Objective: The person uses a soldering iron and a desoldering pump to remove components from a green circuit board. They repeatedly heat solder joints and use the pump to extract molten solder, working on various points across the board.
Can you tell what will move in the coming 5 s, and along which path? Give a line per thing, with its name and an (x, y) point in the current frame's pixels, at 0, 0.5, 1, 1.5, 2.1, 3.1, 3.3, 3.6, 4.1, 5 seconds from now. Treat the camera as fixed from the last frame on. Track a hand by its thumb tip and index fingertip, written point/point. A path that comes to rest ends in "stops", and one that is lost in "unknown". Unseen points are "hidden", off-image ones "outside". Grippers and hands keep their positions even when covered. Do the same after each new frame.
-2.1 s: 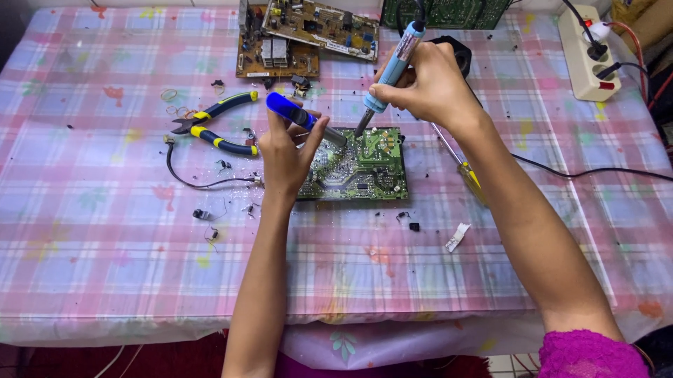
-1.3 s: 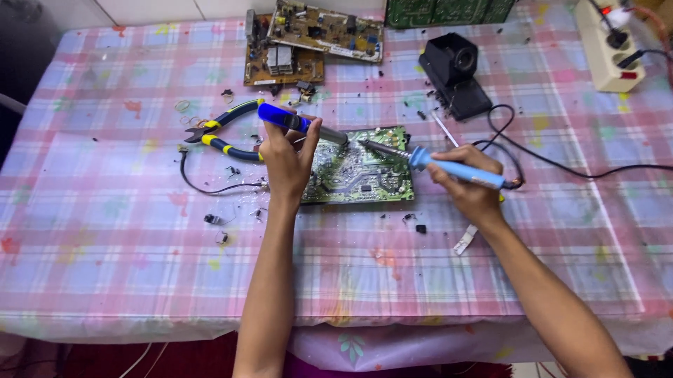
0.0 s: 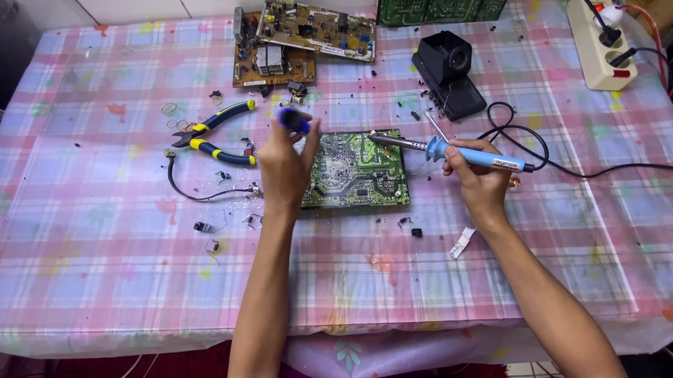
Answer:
light blue soldering iron: (453, 152) (432, 161) (400, 138) (366, 69) (357, 60) (359, 57) (349, 66) (343, 60) (366, 79) (399, 181)
blue desoldering pump: (298, 124) (307, 129) (307, 131) (314, 132) (311, 134) (309, 133) (295, 131) (306, 133) (307, 132) (255, 130)
left hand: (319, 121)/(303, 118) (325, 128)/(302, 122) (323, 131)/(302, 124) (335, 141)/(310, 127) (334, 142)/(310, 130) (332, 140)/(301, 123) (312, 128)/(287, 116) (329, 141)/(298, 124) (331, 141)/(302, 125) (276, 126)/(273, 125)
right hand: (448, 146)/(450, 144) (424, 159)/(428, 153) (388, 131)/(399, 135) (353, 92)/(358, 85) (347, 78)/(358, 86) (348, 70)/(370, 67) (334, 95)/(350, 80) (332, 86)/(348, 77) (347, 92)/(360, 103) (388, 187)/(389, 180)

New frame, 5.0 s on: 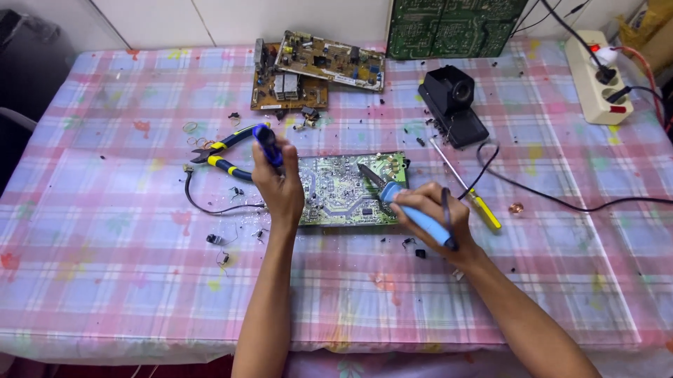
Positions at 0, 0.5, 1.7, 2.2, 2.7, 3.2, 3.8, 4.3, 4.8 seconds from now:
light blue soldering iron: (405, 204) (439, 180) (438, 183) (432, 185) (393, 129) (380, 111) (444, 155) (457, 160) (457, 160)
blue desoldering pump: (272, 151) (271, 170) (312, 165) (317, 158) (320, 158) (326, 157) (331, 157) (329, 156) (354, 158)
left hand: (292, 149)/(289, 147) (278, 156)/(244, 162) (328, 156)/(317, 154) (335, 157)/(321, 147) (342, 160)/(329, 150) (342, 166)/(333, 148) (346, 163)/(336, 149) (346, 160)/(337, 148) (369, 165)/(360, 152)
right hand: (394, 209)/(395, 202) (427, 175)/(434, 169) (430, 177)/(435, 174) (422, 178)/(427, 177) (376, 126)/(403, 141) (362, 122)/(368, 123) (437, 146)/(440, 148) (451, 148)/(454, 149) (450, 148)/(454, 149)

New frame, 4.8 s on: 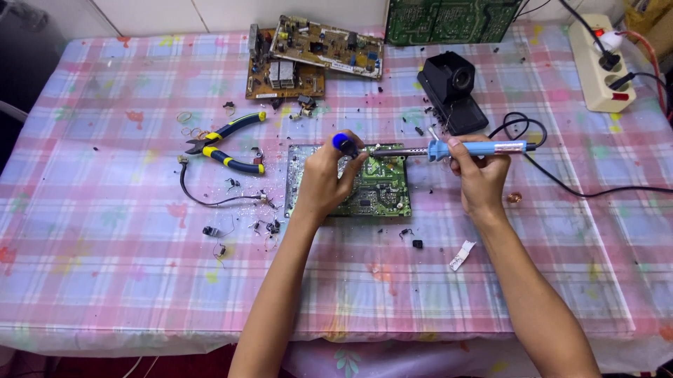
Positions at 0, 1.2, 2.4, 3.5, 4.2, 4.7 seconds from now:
light blue soldering iron: (453, 150) (443, 156) (381, 94) (387, 85) (418, 190) (435, 182)
blue desoldering pump: (349, 148) (314, 138) (309, 137) (271, 159) (299, 166) (305, 171)
left hand: (364, 155)/(355, 142) (336, 142)/(323, 134) (332, 142)/(318, 136) (285, 144)/(266, 145) (345, 172)/(308, 160) (345, 168)/(310, 171)
right hand: (447, 137)/(450, 139) (442, 143)/(441, 148) (372, 100)/(372, 108) (366, 91)/(380, 94) (406, 185)/(410, 183) (429, 173)/(430, 171)

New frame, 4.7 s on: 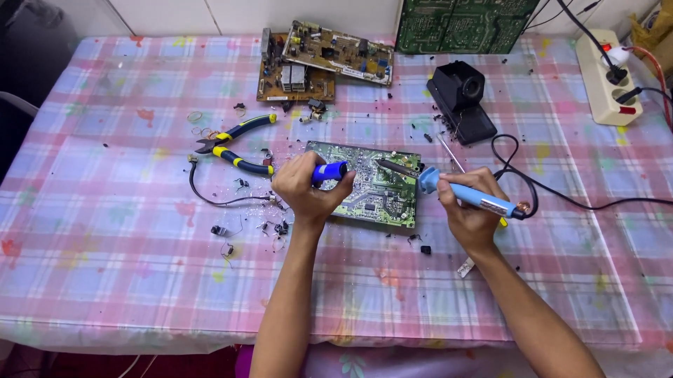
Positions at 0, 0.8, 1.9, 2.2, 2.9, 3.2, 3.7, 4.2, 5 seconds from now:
light blue soldering iron: (447, 188) (454, 183) (428, 124) (413, 124) (397, 117) (406, 122) (402, 110) (399, 107) (387, 92)
blue desoldering pump: (320, 173) (321, 180) (322, 158) (314, 146) (301, 139) (311, 138) (313, 143) (324, 147) (327, 145)
left hand: (360, 171)/(324, 173) (357, 170)/(323, 163) (339, 152)/(335, 153) (329, 146)/(329, 146) (321, 143)/(291, 122) (327, 144)/(304, 122) (327, 142)/(307, 121) (342, 147)/(322, 126) (343, 147)/(327, 127)
right hand: (442, 180)/(442, 177) (451, 172)/(452, 171) (409, 131)/(413, 127) (395, 130)/(398, 130) (379, 138)/(382, 124) (386, 129)/(390, 125) (382, 122)/(384, 117) (379, 116)/(394, 117) (371, 106)/(379, 100)

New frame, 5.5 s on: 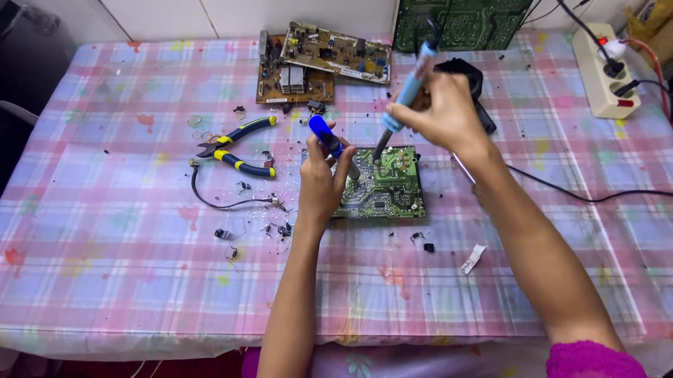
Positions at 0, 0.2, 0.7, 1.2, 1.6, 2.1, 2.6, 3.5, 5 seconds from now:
light blue soldering iron: (406, 100) (444, 119) (465, 153) (467, 156) (465, 155) (440, 110) (412, 98) (467, 151) (466, 148)
right hand: (391, 109)/(399, 104) (430, 121)/(433, 118) (461, 142)/(462, 144) (462, 143)/(465, 147) (462, 142)/(464, 146) (424, 113)/(429, 109) (397, 109)/(403, 110) (460, 141)/(462, 143) (457, 141)/(461, 143)

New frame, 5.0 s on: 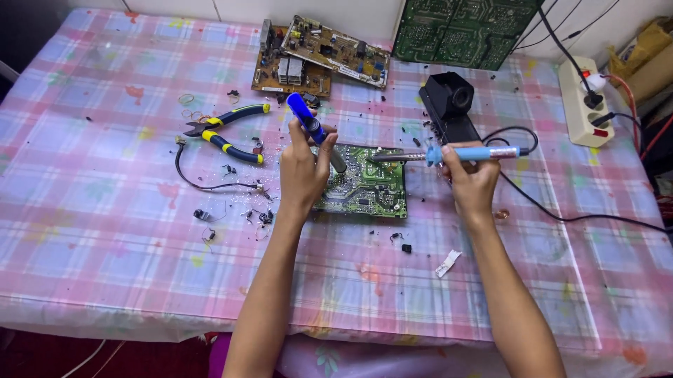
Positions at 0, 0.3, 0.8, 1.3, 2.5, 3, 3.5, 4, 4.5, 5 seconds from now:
light blue soldering iron: (450, 154) (451, 153) (414, 100) (420, 113) (403, 96) (418, 119) (451, 152) stops
blue desoldering pump: (317, 132) (339, 140) (331, 138) (337, 143) stops
left hand: (335, 133)/(313, 116) (352, 150)/(337, 134) (346, 147)/(328, 133) (351, 154)/(336, 134) stops
right hand: (442, 146)/(445, 149) (442, 143)/(445, 144) (399, 106)/(404, 106) (406, 116)/(411, 114) (390, 100)/(391, 102) (408, 115)/(412, 119) (448, 141)/(449, 147) (445, 142)/(448, 148) stops

